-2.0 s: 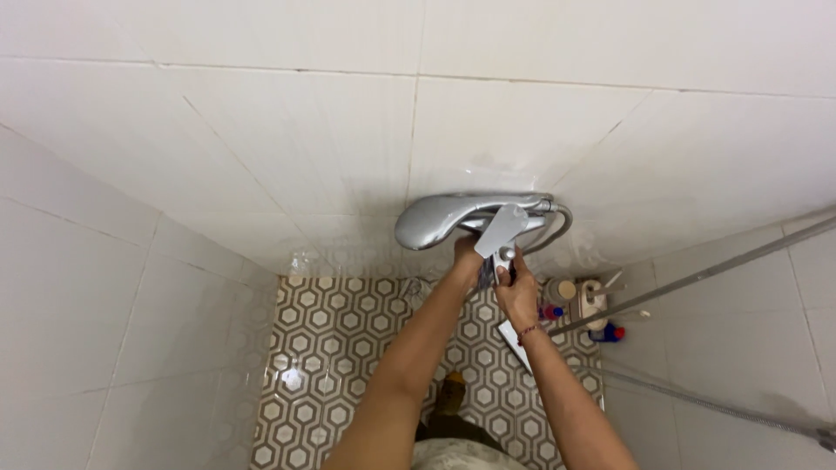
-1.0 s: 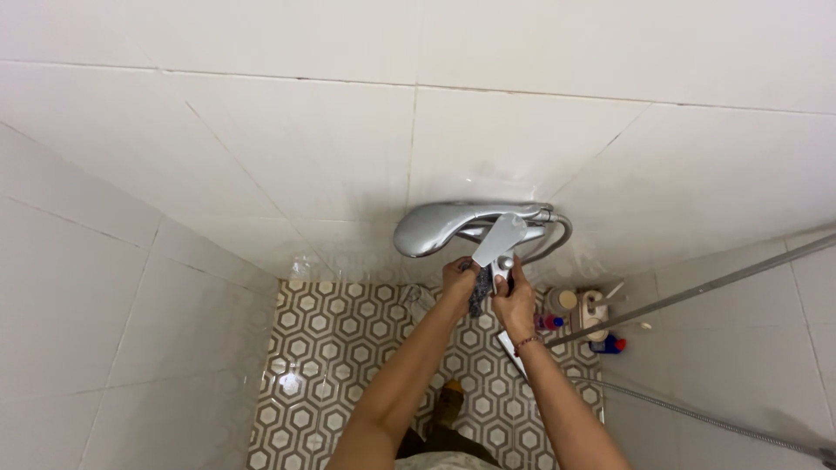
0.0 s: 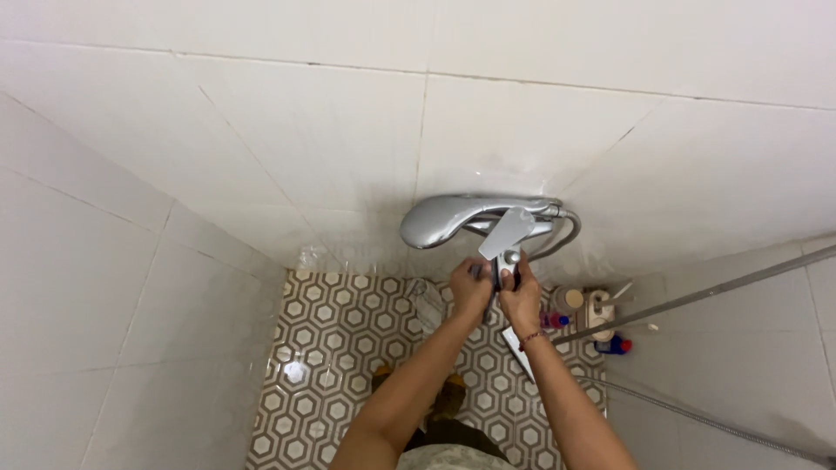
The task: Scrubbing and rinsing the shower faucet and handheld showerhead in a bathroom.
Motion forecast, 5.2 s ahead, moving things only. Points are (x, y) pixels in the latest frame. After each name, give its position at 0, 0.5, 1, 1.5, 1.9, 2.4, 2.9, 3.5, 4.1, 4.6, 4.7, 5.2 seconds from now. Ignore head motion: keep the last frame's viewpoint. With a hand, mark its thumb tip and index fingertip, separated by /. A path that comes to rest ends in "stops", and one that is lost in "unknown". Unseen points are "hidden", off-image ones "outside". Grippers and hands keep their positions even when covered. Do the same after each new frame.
grey scrubbing cloth: (481, 273) (486, 262) (493, 270) (500, 298) (516, 324) (558, 313) (534, 288) (530, 281) (537, 264) (522, 285) (525, 296) (517, 271)
left hand: (487, 260)/(486, 258) (493, 257)/(490, 252) (500, 262)/(496, 260) (506, 292)/(506, 289) (513, 318)/(512, 310) (519, 281)/(518, 254) (516, 279)/(523, 261) (512, 285)/(522, 267) (513, 281)/(518, 259) (510, 268)/(507, 248) (507, 263)/(503, 247) (509, 241)/(508, 235)
right hand: (504, 269)/(521, 246) (509, 272)/(525, 250) (514, 270)/(526, 252) (521, 277)/(534, 261) (529, 320)/(547, 306) (555, 311)/(579, 296) (543, 278)/(552, 266) (543, 267)/(545, 259) (541, 261)/(541, 249) (530, 277)/(533, 266) (532, 286)/(535, 271) (517, 267)/(522, 249)

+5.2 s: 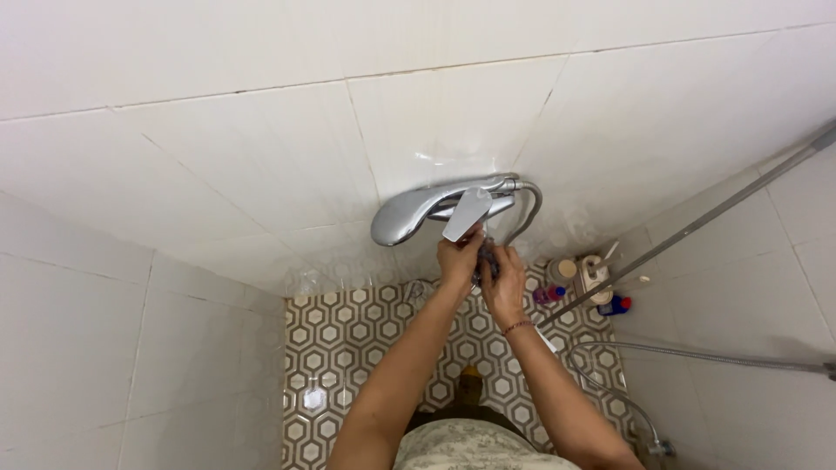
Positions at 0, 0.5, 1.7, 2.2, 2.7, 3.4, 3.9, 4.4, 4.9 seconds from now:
grey scrubbing cloth: (489, 258) (491, 256) (496, 266) (500, 236) (495, 252) (497, 231) (493, 269) (495, 235) (509, 302)
left hand: (478, 230)/(477, 225) (482, 236)/(478, 230) (484, 234)/(481, 229) (483, 236)/(479, 231) (481, 234)/(477, 229) (482, 237)/(476, 232) (483, 234)/(476, 231) (483, 239)/(479, 234) (484, 285)/(476, 273)
right hand: (489, 254)/(490, 236) (494, 240)/(498, 234) (495, 247)/(498, 243) (496, 230)/(500, 229) (494, 235)/(499, 233) (494, 233)/(500, 230) (494, 250)/(499, 247) (494, 235)/(499, 234) (507, 298)/(514, 289)

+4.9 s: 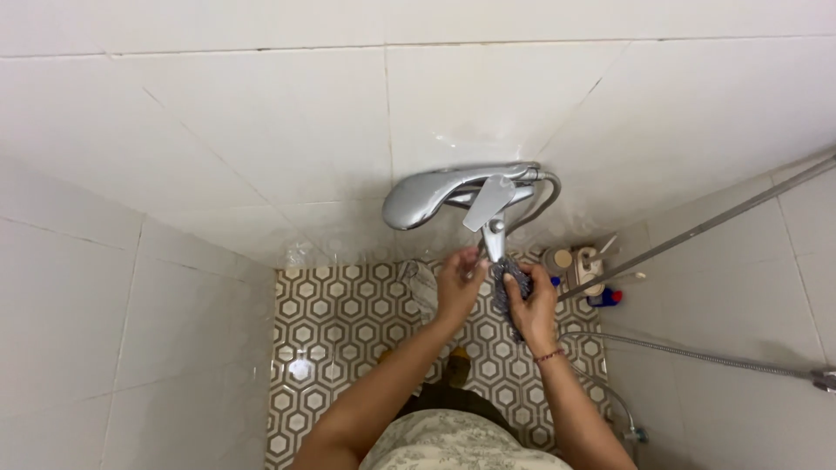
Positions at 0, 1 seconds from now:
grey scrubbing cloth: (509, 281) (480, 248)
left hand: (485, 262)/(477, 250) (483, 238)/(471, 235)
right hand: (507, 277)/(515, 268) (504, 237)/(495, 227)

